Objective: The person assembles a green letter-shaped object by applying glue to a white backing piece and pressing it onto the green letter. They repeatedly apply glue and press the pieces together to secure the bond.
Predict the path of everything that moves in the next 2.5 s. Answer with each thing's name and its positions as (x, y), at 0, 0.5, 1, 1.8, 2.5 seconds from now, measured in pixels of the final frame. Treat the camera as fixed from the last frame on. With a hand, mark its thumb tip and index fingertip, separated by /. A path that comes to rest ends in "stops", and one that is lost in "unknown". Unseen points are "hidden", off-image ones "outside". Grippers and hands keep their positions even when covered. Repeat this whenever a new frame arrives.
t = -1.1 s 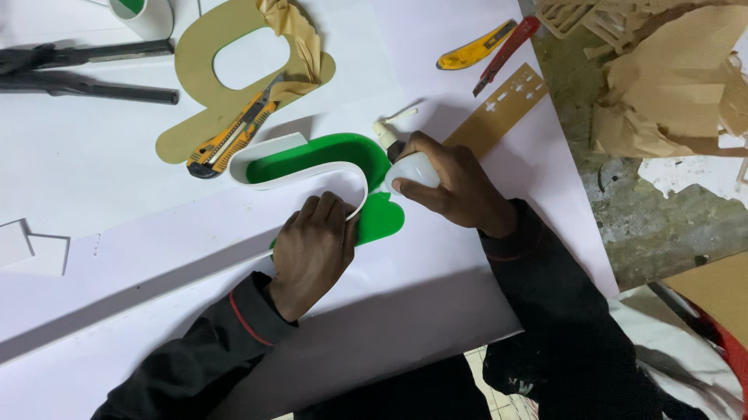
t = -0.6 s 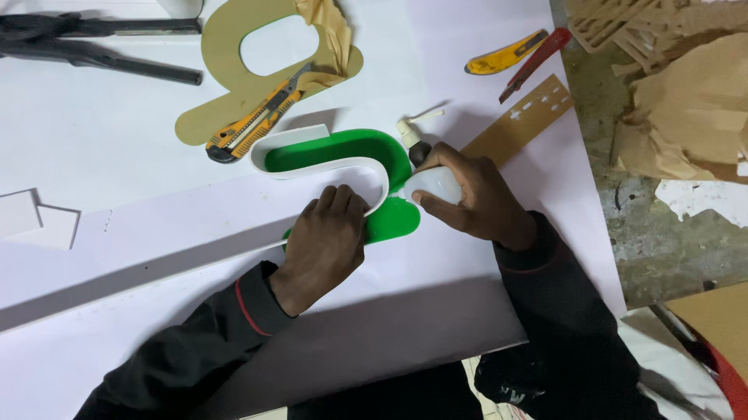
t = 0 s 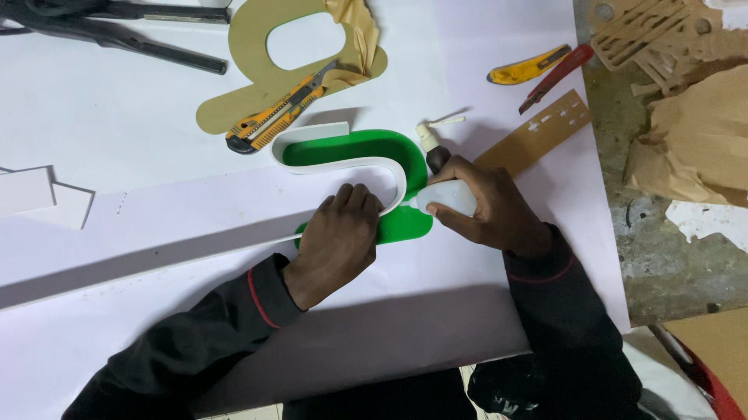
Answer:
white plastic glue bottle: (445, 198) (541, 97) (506, 115) stops
left hand: (368, 230)/(371, 212) (365, 231)/(368, 209) (373, 235)/(371, 205) (366, 214)/(367, 212) (367, 215)/(372, 206)
right hand: (432, 203)/(435, 189) (523, 112)/(562, 96) (443, 177)/(447, 166) (432, 210)/(400, 205) (443, 215)/(406, 209)

